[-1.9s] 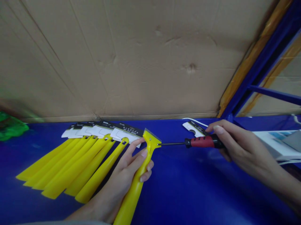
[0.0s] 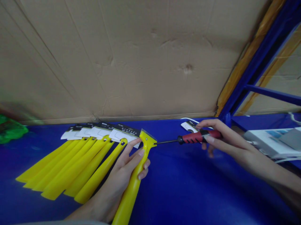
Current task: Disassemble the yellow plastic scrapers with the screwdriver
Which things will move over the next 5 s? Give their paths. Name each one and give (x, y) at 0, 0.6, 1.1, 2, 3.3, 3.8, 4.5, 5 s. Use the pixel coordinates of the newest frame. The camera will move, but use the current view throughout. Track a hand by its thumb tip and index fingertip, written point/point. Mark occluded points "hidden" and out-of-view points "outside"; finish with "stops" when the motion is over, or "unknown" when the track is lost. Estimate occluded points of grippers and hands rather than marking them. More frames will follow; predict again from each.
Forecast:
red and black screwdriver: (193, 137) (192, 136) (194, 136) (194, 137) (191, 136) (192, 139) (202, 136) (199, 137)
right hand: (205, 134)/(199, 129) (202, 136)/(198, 129) (204, 134)/(201, 131) (205, 132)/(201, 129) (202, 137)/(198, 130) (200, 143)/(195, 137) (207, 128)/(208, 128) (210, 133)/(210, 128)

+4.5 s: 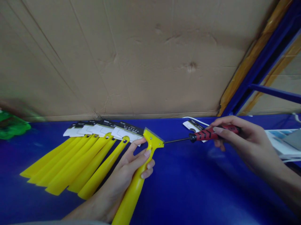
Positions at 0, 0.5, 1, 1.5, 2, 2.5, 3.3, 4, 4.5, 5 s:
red and black screwdriver: (205, 135) (202, 135) (202, 134) (200, 136) (199, 135) (197, 138) (198, 134) (194, 134) (196, 136) (191, 135)
left hand: (155, 150)/(147, 142) (153, 151)/(148, 144) (154, 151)/(149, 144) (152, 150)/(146, 142) (154, 149)/(147, 141) (152, 149)/(145, 139) (154, 151)/(148, 141) (153, 150)/(145, 139) (154, 151)/(147, 138) (152, 149)/(143, 132)
right hand: (211, 126)/(211, 127) (214, 132)/(214, 126) (214, 131)/(214, 126) (210, 141)/(210, 130) (217, 122)/(211, 125) (212, 126)/(202, 127) (213, 125)/(205, 129) (209, 131)/(203, 128) (214, 128)/(207, 130) (209, 132)/(202, 130)

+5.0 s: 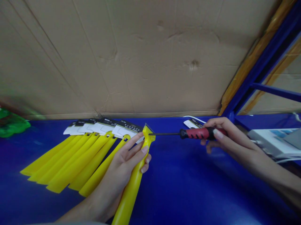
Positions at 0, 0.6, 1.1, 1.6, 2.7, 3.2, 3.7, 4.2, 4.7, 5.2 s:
yellow plastic scraper: (137, 173) (139, 173) (139, 173) (137, 173) (140, 174) (140, 166) (143, 169) (140, 164) (160, 134) (159, 145)
red and black screwdriver: (194, 133) (197, 132) (196, 136) (192, 133) (190, 131) (195, 129) (200, 129) (202, 136) (205, 147) (205, 147)
left hand: (154, 147)/(145, 131) (154, 148)/(145, 132) (154, 147)/(146, 133) (152, 147)/(143, 129) (157, 143)/(152, 129) (158, 137)/(153, 123) (163, 141)/(154, 127) (150, 140)/(145, 130) (162, 118)/(170, 116) (158, 126)/(166, 126)
right hand: (212, 131)/(204, 128) (212, 130)/(208, 129) (215, 126)/(207, 130) (211, 133)/(206, 127) (208, 130)/(203, 125) (211, 120)/(205, 129) (210, 128)/(205, 126) (196, 139)/(200, 138) (202, 127)/(204, 131) (205, 131)/(199, 124)

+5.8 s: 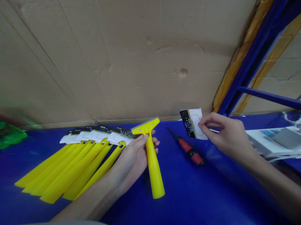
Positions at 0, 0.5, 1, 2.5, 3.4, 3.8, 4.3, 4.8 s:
yellow plastic scraper: (152, 156) (151, 142) (152, 143) (152, 139) (157, 142) (176, 161) (181, 170) (174, 155)
black and white card sleeve: (194, 123) (184, 147) (181, 156) (170, 158) (166, 151) (167, 147) (163, 147) (158, 126)
left hand: (149, 135)/(155, 132) (142, 130)/(146, 124) (144, 132)/(147, 127) (142, 130)/(144, 128) (150, 133)/(153, 132) (156, 133)/(163, 136) (155, 136)/(155, 141) (145, 127)/(142, 122)
right hand: (200, 124)/(201, 126) (184, 141)/(183, 131) (185, 147)/(178, 134) (174, 144)/(185, 145) (175, 144)/(188, 147) (176, 141)/(189, 143) (170, 141)/(185, 143) (166, 118)/(181, 123)

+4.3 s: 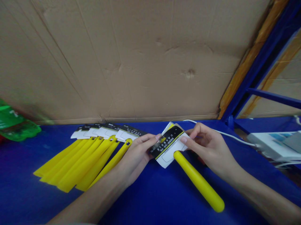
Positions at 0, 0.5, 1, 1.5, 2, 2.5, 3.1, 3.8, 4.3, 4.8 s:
yellow plastic scraper: (188, 167) (180, 152) (161, 149) (155, 151) (157, 148) (159, 147) (159, 147) (152, 145) (102, 143) (103, 149)
black and white card sleeve: (169, 146) (165, 125) (164, 114) (169, 121) (172, 124) (174, 128) (176, 130) (171, 126) (123, 124) (117, 133)
left hand: (161, 134)/(161, 139) (153, 125)/(150, 120) (169, 143)/(158, 128) (165, 135)/(166, 134) (169, 141)/(163, 136) (169, 143)/(164, 132) (169, 145)/(163, 131) (161, 144)/(161, 135) (115, 138)/(107, 134) (112, 144)/(112, 142)
right hand: (178, 139)/(192, 142) (175, 117)/(188, 122) (175, 107)/(188, 116) (174, 121)/(174, 112) (174, 124)/(177, 123) (174, 133)/(174, 127) (176, 130)/(177, 128) (172, 122)/(172, 121) (127, 116)/(128, 118) (120, 125)/(123, 124)

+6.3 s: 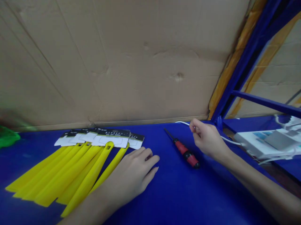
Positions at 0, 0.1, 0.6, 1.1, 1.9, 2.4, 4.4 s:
left hand: (156, 165)/(159, 163) (154, 166)/(159, 163) (154, 165)/(158, 161) (154, 167)/(158, 163) (144, 157)/(149, 150) (146, 159)/(154, 152) (150, 185)/(162, 174)
right hand: (195, 135)/(193, 133) (198, 137)/(196, 136) (196, 140)/(190, 142) (198, 143)/(191, 145) (189, 143)/(192, 145) (188, 141)/(184, 140) (163, 206)/(162, 213)

